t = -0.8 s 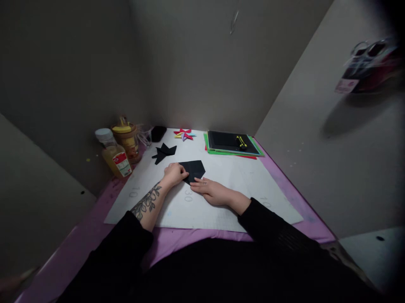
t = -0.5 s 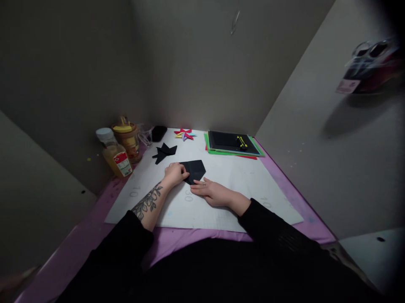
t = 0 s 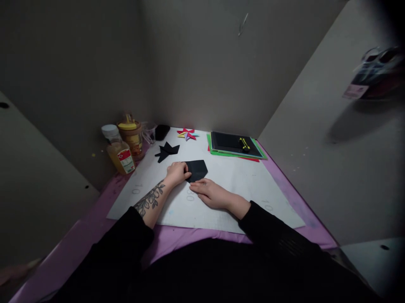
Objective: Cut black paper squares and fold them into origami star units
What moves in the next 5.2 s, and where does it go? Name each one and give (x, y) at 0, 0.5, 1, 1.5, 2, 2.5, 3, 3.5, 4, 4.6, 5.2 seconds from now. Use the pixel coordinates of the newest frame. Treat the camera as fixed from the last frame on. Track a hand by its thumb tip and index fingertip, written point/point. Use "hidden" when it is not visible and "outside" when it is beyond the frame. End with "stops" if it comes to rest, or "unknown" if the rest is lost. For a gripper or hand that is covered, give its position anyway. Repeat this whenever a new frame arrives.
left hand: (190, 174)/(186, 172) (190, 174)/(186, 173) (190, 174)/(187, 173) (190, 181)/(186, 163) (177, 171)/(180, 161) (187, 176)/(189, 173) (185, 176)/(186, 173) (183, 175)/(187, 175) (183, 175)/(188, 174) (190, 180)/(186, 174) (180, 175)/(182, 173)
right hand: (199, 194)/(189, 189) (196, 200)/(189, 192) (199, 196)/(192, 185) (198, 201)/(192, 186) (198, 200)/(192, 186) (200, 187)/(195, 171) (199, 175)/(197, 171) (199, 175)/(196, 171) (198, 190)/(192, 181) (197, 195)/(191, 181) (194, 196)/(189, 186)

